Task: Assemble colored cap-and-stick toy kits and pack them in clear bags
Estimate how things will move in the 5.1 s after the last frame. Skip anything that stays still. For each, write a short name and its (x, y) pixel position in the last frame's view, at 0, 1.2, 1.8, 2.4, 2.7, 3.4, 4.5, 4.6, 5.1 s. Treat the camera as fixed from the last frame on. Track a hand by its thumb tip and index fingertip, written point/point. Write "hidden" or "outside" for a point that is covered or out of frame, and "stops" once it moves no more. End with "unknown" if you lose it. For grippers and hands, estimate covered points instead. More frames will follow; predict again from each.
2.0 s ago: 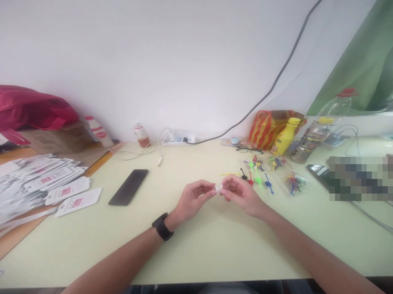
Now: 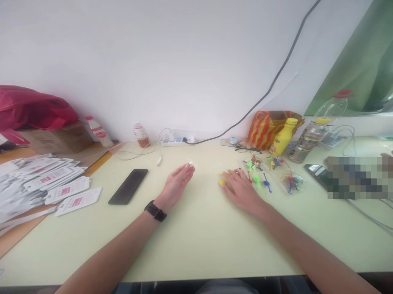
white plastic cap-and-stick spinner: (192, 165) (205, 180) (217, 180) (236, 190) (236, 190) (236, 190) (236, 190) (236, 190) hidden
yellow plastic cap-and-stick spinner: (222, 182) (215, 195) (216, 195) (216, 196) (211, 192) (212, 187) (214, 190) stops
left hand: (189, 166)/(191, 166) (203, 179)/(205, 180) (213, 187)/(216, 181) (217, 201)/(222, 197) (214, 195)/(212, 192) (217, 195)/(217, 185) (215, 196)/(217, 191) (215, 197)/(216, 192) (216, 198)/(214, 196)
right hand: (225, 186)/(222, 178) (219, 198)/(211, 187) (222, 189)/(217, 188) (240, 174)/(237, 174) (227, 190)/(229, 192) (227, 184)/(223, 187) (224, 191)/(221, 192) stops

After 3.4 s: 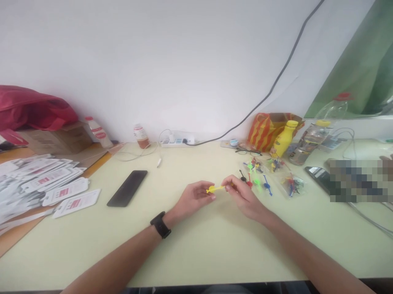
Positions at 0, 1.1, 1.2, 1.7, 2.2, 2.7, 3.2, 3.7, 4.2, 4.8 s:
white plastic cap-and-stick spinner: (237, 192) (237, 192) (237, 192) hidden hidden hidden hidden (236, 190) (222, 195) (222, 195)
yellow plastic cap-and-stick spinner: (212, 189) (214, 192) (214, 193) (214, 194) (215, 191) (214, 189) (214, 189) (210, 181) (209, 179) (213, 180)
left hand: (217, 197)/(217, 187) (215, 199)/(217, 193) (215, 199)/(216, 194) (216, 200)/(215, 198) (215, 195)/(215, 189) (213, 192)/(212, 187) (212, 190)/(210, 187) (209, 185)/(209, 179) (208, 184)/(207, 179) (214, 184)/(215, 178)
right hand: (228, 186)/(224, 189) (224, 193)/(222, 194) (224, 193)/(222, 194) (223, 193)/(221, 195) (227, 185)/(225, 182) (231, 183)/(230, 202) (229, 181)/(230, 198) (235, 191)/(236, 192) (231, 183)/(229, 184) (231, 183)/(232, 188)

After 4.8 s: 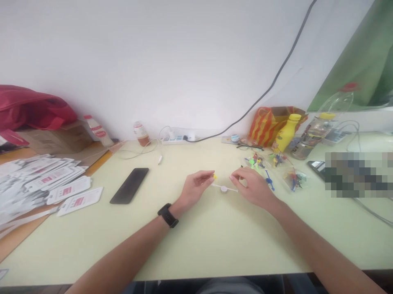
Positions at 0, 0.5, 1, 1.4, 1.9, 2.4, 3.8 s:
white plastic cap-and-stick spinner: (224, 189) (224, 189) (224, 189) (224, 189) (224, 189) (221, 191) (218, 196)
yellow plastic cap-and-stick spinner: (214, 176) (212, 174) (217, 180) (216, 175) (210, 173) (208, 180) (211, 186)
blue plastic cap-and-stick spinner: (269, 180) (269, 180) (269, 180) (269, 180) (269, 180) (269, 180) (223, 186)
green plastic cap-and-stick spinner: (261, 176) (261, 176) (261, 176) (261, 176) (261, 176) (261, 176) (218, 187)
black plastic cap-and-stick spinner: (246, 174) (246, 174) (246, 174) (246, 174) (246, 174) (246, 174) (215, 184)
red plastic cap-and-stick spinner: (252, 179) (252, 179) (252, 179) (252, 179) (252, 179) (252, 179) (231, 195)
left hand: (216, 180)/(216, 174) (212, 177)/(213, 172) (215, 181)/(217, 177) (215, 176)/(218, 172) (209, 172)/(212, 169) (206, 178)/(210, 178) (220, 203)/(218, 183)
right hand: (233, 178)/(234, 183) (233, 179)/(230, 177) (229, 182)/(230, 194) (238, 173)/(240, 193) (233, 177)/(237, 192) (224, 190)/(227, 189) (220, 206)/(216, 178)

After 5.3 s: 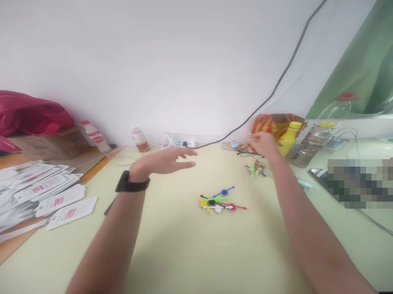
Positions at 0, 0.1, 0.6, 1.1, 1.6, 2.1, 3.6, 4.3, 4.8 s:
clear plastic bag: hidden (251, 140) (223, 169) (216, 167) (213, 161) (210, 149) (213, 147) (206, 149) (206, 157)
left hand: (197, 165)/(199, 156) (196, 158)/(198, 147) (226, 157)/(219, 159) (211, 143)/(209, 154) (209, 145)/(205, 149) (199, 139)/(201, 132) (197, 138)/(202, 132) (204, 144)/(196, 133) (199, 142)/(208, 147)

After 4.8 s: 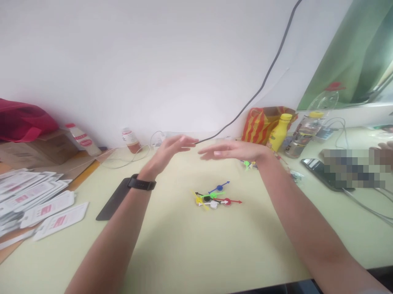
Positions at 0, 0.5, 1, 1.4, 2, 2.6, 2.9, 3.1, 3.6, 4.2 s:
blue plastic cap-and-stick spinner: (219, 188) (219, 188) (219, 188) (219, 188) (216, 154) (192, 171) (190, 172) (189, 172) (192, 173) (186, 170)
green plastic cap-and-stick spinner: (214, 195) (214, 195) (214, 195) (214, 195) (214, 195) (214, 195) (214, 195) (215, 194) (208, 140) (190, 167)
clear plastic bag: (196, 154) (204, 176) (201, 181) (192, 172) (191, 171) (192, 170) (191, 170) (190, 171) (192, 171) (189, 168)
left hand: (189, 138)/(199, 143) (215, 182)/(222, 172) (214, 187)/(222, 179) (191, 166)/(195, 159) (188, 156)/(200, 159) (190, 150)/(204, 155) (188, 151)/(201, 156) (189, 152)/(201, 156) (190, 152)/(204, 158) (183, 147)/(198, 153)
right hand: (212, 154)/(201, 154) (211, 173)/(206, 164) (218, 199)/(200, 178) (217, 181)/(216, 179) (216, 153)/(218, 152) (214, 147)/(215, 147) (211, 199)/(209, 192) (209, 196)/(209, 193) (210, 137)/(213, 139) (206, 179)/(207, 178)

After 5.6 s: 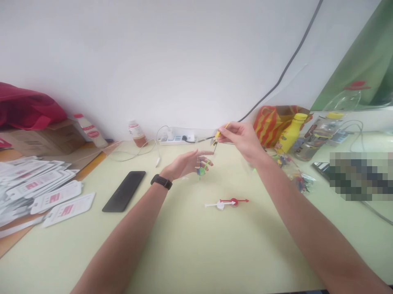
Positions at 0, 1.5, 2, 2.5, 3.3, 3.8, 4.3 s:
white plastic cap-and-stick spinner: (220, 206) (219, 193) (218, 129) (210, 153) (210, 175) (212, 190) (207, 212)
yellow plastic cap-and-stick spinner: (218, 135) (205, 172) (203, 172) (208, 168) (203, 174) (204, 187) (204, 203)
blue plastic cap-and-stick spinner: (199, 171) hidden hidden hidden hidden (210, 179) (205, 193)
green plastic cap-and-stick spinner: (201, 171) hidden (208, 171) (207, 173) (205, 176) (208, 187) (210, 196)
black plastic cap-and-stick spinner: (216, 142) (205, 168) (203, 167) (208, 165) (205, 172) (206, 185) (204, 201)
red plastic cap-and-stick spinner: (234, 201) (233, 198) (213, 141) (214, 159) (213, 170) (214, 189) (212, 211)
clear plastic bag: (201, 169) (204, 170) (204, 162) (208, 162) (208, 168) (210, 185) (204, 217)
left hand: (199, 149)/(214, 154) (208, 163)/(217, 156) (204, 148)/(205, 146) (209, 151)/(205, 149) (207, 152)/(201, 153) (201, 155)/(202, 156) (193, 171)/(194, 167)
right hand: (218, 129)/(219, 134) (221, 199)/(220, 194) (216, 135)/(223, 133) (212, 151)/(214, 152) (218, 149)/(222, 152) (220, 187)/(206, 169) (206, 189)/(203, 181)

